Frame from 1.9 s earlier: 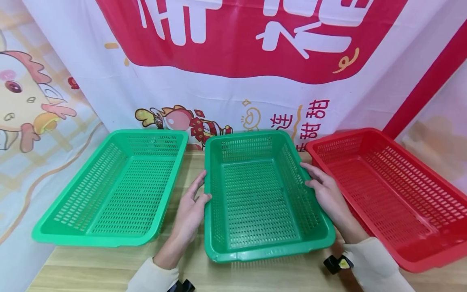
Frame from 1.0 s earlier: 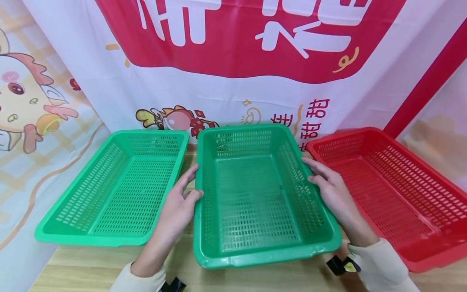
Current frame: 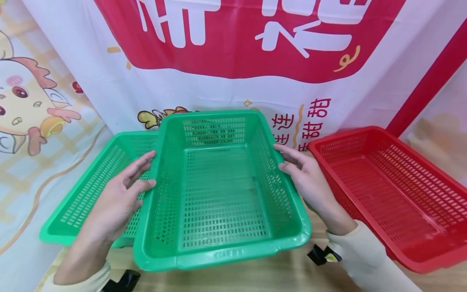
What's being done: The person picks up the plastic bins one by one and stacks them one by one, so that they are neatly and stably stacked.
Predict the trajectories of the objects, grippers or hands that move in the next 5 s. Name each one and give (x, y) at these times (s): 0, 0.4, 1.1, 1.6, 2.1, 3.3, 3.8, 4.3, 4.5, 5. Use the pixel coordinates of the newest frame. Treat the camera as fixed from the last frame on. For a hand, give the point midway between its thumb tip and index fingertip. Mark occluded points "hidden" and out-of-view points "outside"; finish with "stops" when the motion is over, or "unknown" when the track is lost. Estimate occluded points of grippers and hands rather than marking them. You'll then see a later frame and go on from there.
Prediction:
green plastic basket: (220, 191) (192, 186) (144, 176) (118, 170) (110, 169) (118, 184) (124, 187) (126, 188) stops
left hand: (152, 163) (122, 158) (76, 146) (51, 134) (42, 134) (63, 160) (78, 167) (82, 170) stops
right hand: (273, 154) (252, 147) (210, 143) (189, 141) (174, 142) (169, 160) (171, 164) (171, 167) stops

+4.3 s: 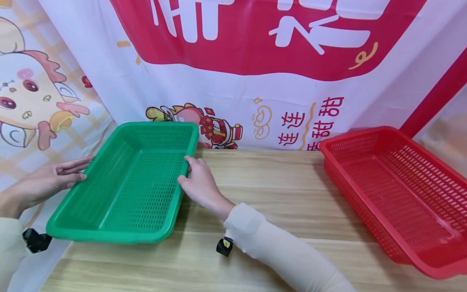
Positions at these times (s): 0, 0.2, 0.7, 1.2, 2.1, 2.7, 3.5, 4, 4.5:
green plastic basket: (134, 184) (134, 186) (136, 187) (136, 186) (152, 188) (178, 188) (210, 188) (221, 185) (224, 185)
green plastic basket: hidden hidden hidden (122, 241) (136, 244) (166, 246) (201, 245) (213, 242) (217, 241)
left hand: (90, 165) (90, 166) (91, 167) (91, 167) (103, 171) (127, 172) (159, 168) (171, 165) (174, 165)
right hand: (180, 164) (180, 166) (180, 167) (179, 167) (197, 168) (223, 169) (256, 170) (267, 168) (270, 167)

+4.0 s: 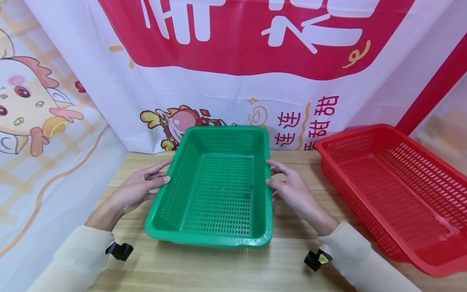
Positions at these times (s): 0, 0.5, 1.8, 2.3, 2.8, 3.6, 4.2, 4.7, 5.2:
left hand: (167, 168) (169, 168) (172, 166) (172, 166) (171, 168) (178, 177) (215, 187) (261, 191) (303, 196)
right hand: (263, 169) (266, 168) (267, 165) (268, 164) (269, 165) (290, 168) (322, 173) (352, 179) (391, 171)

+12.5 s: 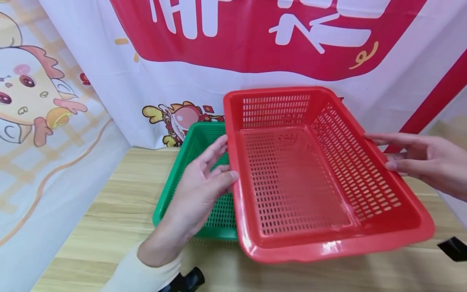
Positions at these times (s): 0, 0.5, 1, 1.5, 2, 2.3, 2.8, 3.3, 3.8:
red plastic basket: (306, 175) (265, 169) (233, 161) (224, 163) (223, 171) (222, 175) (222, 179) stops
left hand: (228, 150) (191, 140) (165, 129) (163, 134) (168, 146) (169, 152) (170, 158) (173, 159) (174, 160)
right hand: (365, 150) (327, 145) (295, 145) (280, 153) (275, 160) (272, 165) (269, 167) stops

